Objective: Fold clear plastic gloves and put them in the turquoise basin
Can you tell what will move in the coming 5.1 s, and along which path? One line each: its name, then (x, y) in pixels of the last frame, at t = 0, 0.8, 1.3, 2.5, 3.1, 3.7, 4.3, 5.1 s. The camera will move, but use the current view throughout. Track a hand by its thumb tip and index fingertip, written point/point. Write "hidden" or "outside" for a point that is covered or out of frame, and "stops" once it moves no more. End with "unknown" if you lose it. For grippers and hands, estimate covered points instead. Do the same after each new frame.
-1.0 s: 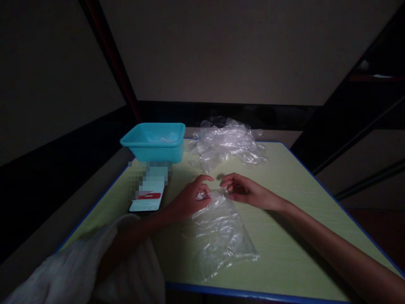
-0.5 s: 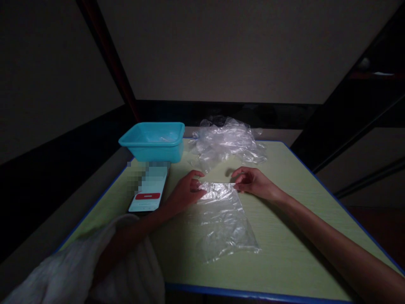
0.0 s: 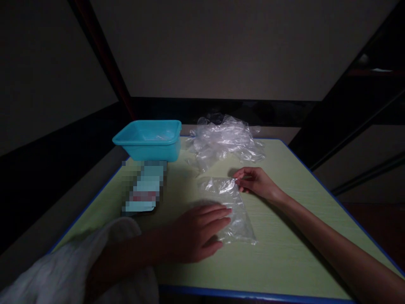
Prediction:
clear plastic glove: (225, 211) (228, 213) (227, 212) (225, 214) (227, 213) (229, 214) (233, 216) (239, 216)
left hand: (220, 243)/(231, 223) (215, 235)/(228, 220) (207, 207)/(213, 200) (203, 190)/(201, 191) (204, 197)/(205, 200) (206, 200)/(207, 203) (208, 209)/(210, 214) (219, 230)/(221, 233)
right hand: (233, 183)/(234, 179) (242, 206)/(234, 187) (236, 202)/(244, 198) (236, 202)/(245, 199) (236, 199)/(242, 197) (240, 199)/(244, 195) (245, 201)/(249, 201) (254, 196)/(248, 190)

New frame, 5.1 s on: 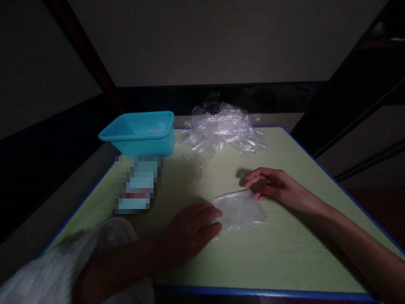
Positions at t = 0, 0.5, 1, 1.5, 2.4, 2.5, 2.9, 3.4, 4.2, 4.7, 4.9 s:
clear plastic glove: (237, 211) (238, 212) (230, 219) (228, 220) (227, 217) stops
left hand: (216, 227)/(219, 229) (210, 231)/(220, 237) (191, 208)/(204, 198) (197, 209)/(200, 213) (201, 198)/(198, 205) (200, 199)/(198, 204) (200, 200)/(199, 203) (199, 202)/(197, 208) (185, 200)/(190, 209) (188, 203)/(194, 199) (192, 202)/(194, 201)
right hand: (253, 189)/(246, 183) (251, 200)/(244, 189) (240, 211)/(223, 194) (232, 222)/(218, 194) stops

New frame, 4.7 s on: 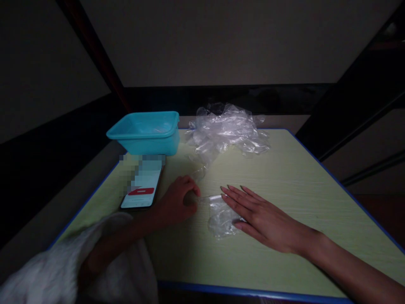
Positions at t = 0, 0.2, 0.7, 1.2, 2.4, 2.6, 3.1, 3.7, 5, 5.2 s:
clear plastic glove: (228, 216) (228, 216) (227, 215) (226, 215) (229, 219) (230, 217) (238, 216) (239, 217) (219, 219) (219, 218)
left hand: (191, 202)/(197, 198) (195, 201)/(198, 200) (195, 199)/(197, 203) (192, 201)/(204, 198) (209, 243)/(224, 219) (210, 258)/(226, 225) (208, 257)/(226, 225) (209, 256)/(226, 225) (209, 196)/(208, 179) (210, 196)/(210, 182)

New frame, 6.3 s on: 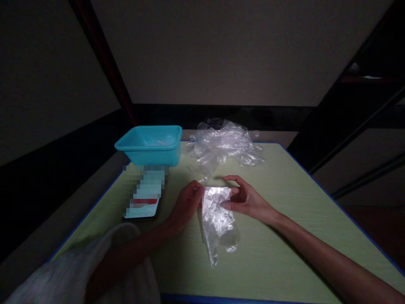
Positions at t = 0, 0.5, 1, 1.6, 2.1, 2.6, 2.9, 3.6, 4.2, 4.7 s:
clear plastic glove: (218, 220) (219, 215) (222, 207) (221, 200) (223, 207) stops
left hand: (206, 189)/(202, 196) (206, 185)/(199, 192) (214, 204)/(214, 201) (211, 198)/(209, 202) (209, 197)/(211, 200) (205, 198)/(209, 204) (205, 199)/(211, 206) (207, 196)/(211, 188) (211, 205)/(208, 184) (212, 207)/(218, 195)
right hand: (224, 208)/(223, 181) (221, 208)/(221, 188) (224, 203)/(229, 185) (228, 200)/(231, 181) (232, 199)/(231, 179) (234, 195)/(232, 180) (237, 192)/(237, 179) (224, 202)/(224, 191) (224, 201)/(222, 190) (227, 193)/(225, 187)

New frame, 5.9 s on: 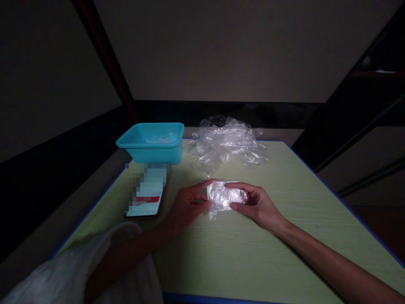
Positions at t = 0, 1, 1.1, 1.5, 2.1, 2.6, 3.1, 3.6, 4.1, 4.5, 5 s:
clear plastic glove: (225, 197) (223, 206) (224, 203) (227, 201) (224, 207) (220, 200) (221, 201) (223, 199) stops
left hand: (214, 205)/(215, 181) (216, 203)/(213, 191) (215, 203)/(213, 191) (217, 209)/(219, 184) (217, 215)/(223, 193) (215, 208)/(215, 181) (217, 208)/(216, 181) (214, 204)/(214, 183) (210, 201)/(212, 178) (196, 183)/(197, 164) (148, 149)/(152, 147)
right hand: (229, 206)/(224, 189) (231, 216)/(222, 185) (231, 211)/(225, 179) (236, 197)/(234, 168) (233, 202)/(229, 171) (229, 214)/(222, 184) (226, 215)/(218, 187) (228, 212)/(220, 182) (228, 210)/(221, 181) (226, 208)/(220, 182) (226, 205)/(221, 182)

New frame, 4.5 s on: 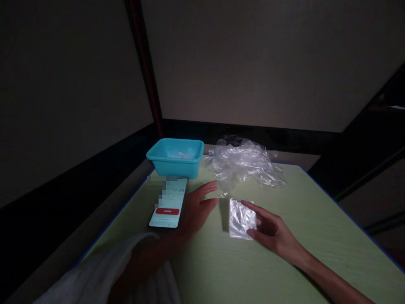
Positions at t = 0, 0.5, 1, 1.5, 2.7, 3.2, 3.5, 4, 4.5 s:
clear plastic glove: (242, 220) (242, 218) (243, 220) (242, 220) (309, 204) (247, 196) (229, 191) (215, 182) (213, 185)
turquoise plastic basin: (177, 157) (177, 157) (177, 158) (177, 156) (234, 195) stops
left hand: (216, 200)/(218, 182) (173, 163)/(176, 160) (170, 157)/(174, 155) (178, 165)/(171, 160) (204, 191)/(205, 189) (206, 194)/(207, 190) stops
right hand: (247, 231)/(240, 202) (246, 227)/(239, 202) (247, 228)/(238, 203) (247, 227)/(238, 204) (315, 204)/(301, 181) (249, 195)/(239, 180) (232, 192)/(226, 180) (219, 183)/(217, 175) (217, 182)/(209, 180)

